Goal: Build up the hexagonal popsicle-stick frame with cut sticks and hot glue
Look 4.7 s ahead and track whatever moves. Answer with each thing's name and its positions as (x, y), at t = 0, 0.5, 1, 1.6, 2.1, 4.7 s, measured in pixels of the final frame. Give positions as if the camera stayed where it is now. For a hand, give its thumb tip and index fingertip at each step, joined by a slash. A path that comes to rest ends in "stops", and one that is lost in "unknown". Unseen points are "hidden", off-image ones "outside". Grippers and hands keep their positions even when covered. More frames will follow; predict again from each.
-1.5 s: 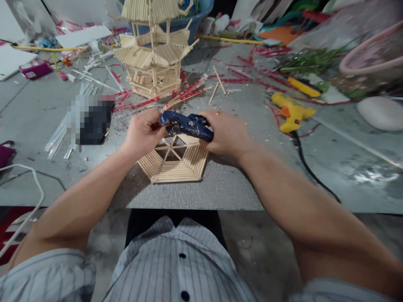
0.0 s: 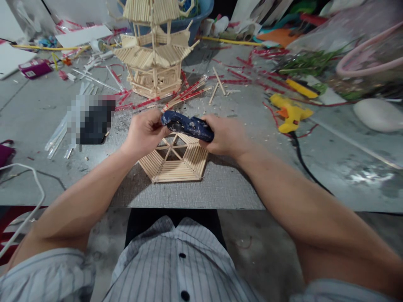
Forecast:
blue cutting pliers: (188, 125) (208, 102) (204, 107) (202, 112) (200, 114) (197, 113)
yellow hot glue gun: (290, 110) (290, 110) (290, 110) (290, 110) (290, 110) (280, 92)
short cut wooden stick piece: hidden (176, 137) (179, 156) hidden hidden (172, 128)
right hand: (201, 139)/(197, 127) (207, 121)/(212, 106) (206, 124)/(212, 107) (206, 126)/(210, 109) (203, 127)/(207, 110) (275, 105)/(278, 97)

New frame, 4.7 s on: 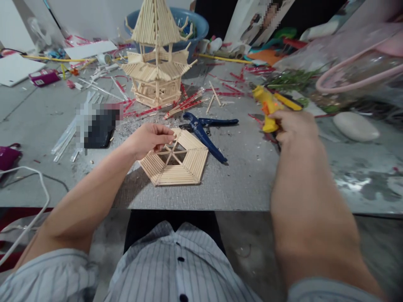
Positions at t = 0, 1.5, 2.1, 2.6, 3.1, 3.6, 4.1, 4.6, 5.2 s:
yellow hot glue gun: (269, 105) (208, 135) (207, 135) (208, 135) (209, 133) (209, 134) (220, 125) (213, 118) (213, 119)
short cut wooden stick piece: (174, 134) (163, 117) (163, 117) (163, 117) (164, 117) (164, 116) (163, 117) (171, 126) (171, 127)
left hand: (173, 140)/(174, 139) (166, 118)/(159, 126) (166, 119)/(159, 127) (166, 119)/(159, 127) (167, 120)/(160, 127) (166, 120)/(160, 127) (166, 119)/(160, 127) (169, 129)/(169, 132) (169, 129)/(169, 131)
right hand: (266, 115)/(268, 109) (195, 139)/(198, 139) (195, 139)/(198, 139) (194, 139)/(199, 139) (194, 139)/(201, 138) (194, 140)/(201, 138) (200, 135)/(208, 131) (212, 126)/(210, 135) (211, 126)/(211, 133)

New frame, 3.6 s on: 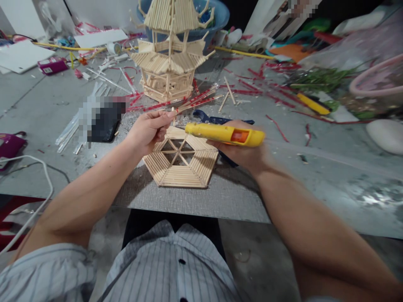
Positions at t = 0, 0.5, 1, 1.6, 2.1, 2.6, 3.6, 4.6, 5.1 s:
yellow hot glue gun: (225, 134) (240, 125) (234, 117) (234, 117) (234, 117) (234, 117) (272, 100) (276, 116) hidden
short cut wooden stick piece: (173, 112) (172, 112) (180, 123) (180, 123) (180, 123) (180, 122) (185, 152) (182, 160) (183, 163)
left hand: (174, 115)/(168, 123) (175, 115)/(168, 123) (177, 126)/(177, 129) (177, 126)/(177, 128) (177, 126)/(177, 129) (177, 125)/(178, 128) (184, 153)/(184, 156) (181, 158)/(179, 160) (182, 161)/(180, 162)
right hand: (204, 140)/(212, 138) (212, 135)/(221, 130) (228, 125)/(223, 135) (226, 125)/(224, 133) (225, 125)/(225, 133) (224, 126)/(224, 133) (251, 110)/(266, 105) (284, 115)/(284, 115) unknown

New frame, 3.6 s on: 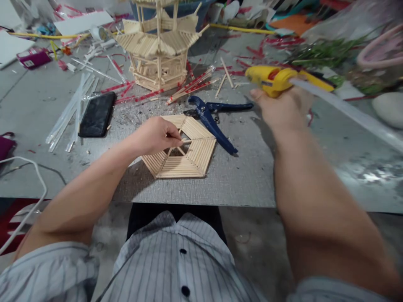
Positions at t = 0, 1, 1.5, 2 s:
yellow hot glue gun: (271, 80) (275, 98) hidden hidden
short cut wooden stick piece: (180, 143) (178, 151) stops
left hand: (179, 144)/(179, 146) (177, 149)/(175, 151) (178, 152)/(176, 153) (178, 153)/(176, 154)
right hand: (248, 93)/(264, 86) (283, 96)/(284, 97) unknown

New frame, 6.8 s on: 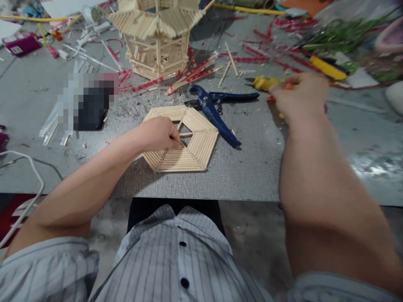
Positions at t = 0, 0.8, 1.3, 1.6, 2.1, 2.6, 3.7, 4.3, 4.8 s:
blue cutting pliers: (213, 107) (213, 107) (213, 107) (213, 107) (208, 99) (215, 92) (214, 88) stops
hexagonal wooden stick frame: (179, 138) (179, 138) (179, 138) (179, 138) (179, 138) (175, 137) (171, 144) stops
long thin wooden stick: (224, 74) (224, 74) (224, 74) (224, 74) (224, 74) (224, 74) (224, 74) (227, 50) (230, 30)
left hand: (179, 147)/(177, 148) (179, 147)/(177, 149) (171, 123)/(168, 128) (158, 118)/(154, 119) (161, 119)/(155, 113) (159, 117)/(152, 112) (164, 110)/(164, 104) (161, 112)/(164, 110) (161, 111)/(164, 110)

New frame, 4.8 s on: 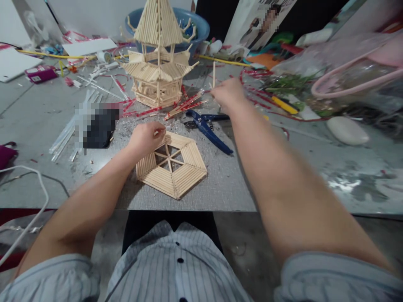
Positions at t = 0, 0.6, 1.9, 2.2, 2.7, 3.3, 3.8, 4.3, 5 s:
long thin wooden stick: (214, 77) (181, 126) (195, 140) (193, 138) (188, 149) (185, 154) stops
left hand: (162, 134)/(165, 132) (162, 125)/(164, 115) (186, 153)/(183, 155) (184, 155)/(177, 161) (185, 162)/(175, 168) (184, 165)/(176, 168) (182, 164)/(176, 170) stops
right hand: (210, 94)/(209, 95) (196, 133)/(191, 133) (201, 127)/(202, 132) (200, 124)/(202, 129) (190, 150)/(190, 148) (189, 161)/(188, 160) stops

